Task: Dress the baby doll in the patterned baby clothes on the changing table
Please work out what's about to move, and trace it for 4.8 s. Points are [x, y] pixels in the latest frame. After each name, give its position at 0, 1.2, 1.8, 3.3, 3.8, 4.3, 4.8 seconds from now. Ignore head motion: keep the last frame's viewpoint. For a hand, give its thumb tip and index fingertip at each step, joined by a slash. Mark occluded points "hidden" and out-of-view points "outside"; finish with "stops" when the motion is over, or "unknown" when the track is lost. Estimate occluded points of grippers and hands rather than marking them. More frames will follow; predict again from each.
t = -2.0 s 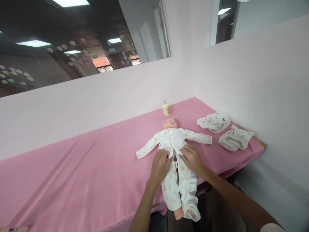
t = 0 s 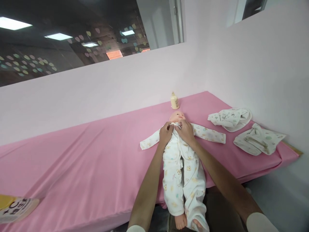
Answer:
left hand: [173, 125]/[174, 125] [176, 134]/[176, 130] [176, 133]/[177, 133] [175, 133]/[178, 132] [174, 132]/[173, 135] [175, 133]/[175, 133] [181, 144]/[182, 142]
right hand: [176, 126]/[178, 124] [179, 129]/[179, 131] [179, 130]/[177, 133] [179, 133]/[180, 136] [178, 142]/[179, 141] [185, 141]/[183, 144] [185, 141]/[183, 144]

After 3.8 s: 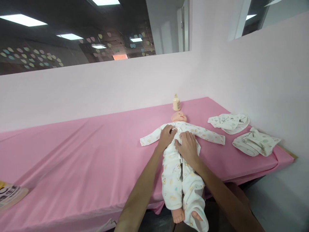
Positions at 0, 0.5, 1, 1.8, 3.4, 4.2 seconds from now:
left hand: [175, 129]/[174, 133] [176, 130]/[176, 130] [182, 140]/[183, 139] [173, 131]/[174, 133] [148, 134]/[149, 136] [147, 135]/[148, 137]
right hand: [179, 139]/[180, 138] [185, 138]/[184, 141] stops

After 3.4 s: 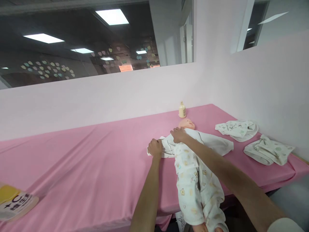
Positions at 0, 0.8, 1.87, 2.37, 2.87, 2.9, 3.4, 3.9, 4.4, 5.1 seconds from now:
baby doll in patterned pants: hidden [195, 161] [192, 163] [194, 156] [194, 156] [194, 156] [195, 155] [192, 155] stops
white patterned baby shirt: [186, 146] [187, 147] [188, 147] [188, 145] [205, 143] [205, 142] [209, 142] [211, 143] [213, 145] [213, 145]
left hand: [157, 141]/[157, 143] [156, 141]/[157, 143] [165, 142]/[166, 145] [156, 142]/[157, 141] [151, 138]/[149, 133] [154, 135]/[152, 131] [206, 136]/[205, 131] [203, 138]/[204, 131] [209, 140]/[209, 137] [211, 140]/[210, 137]

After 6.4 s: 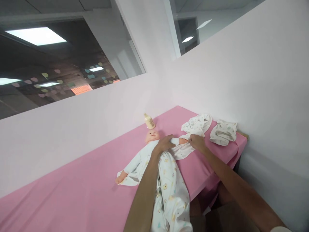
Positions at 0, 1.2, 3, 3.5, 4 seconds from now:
white patterned baby shirt: [182, 150] [182, 150] [139, 170] [93, 199] [117, 188]
right hand: [192, 140]/[191, 143] [191, 139]/[190, 141] [165, 141]/[162, 144] stops

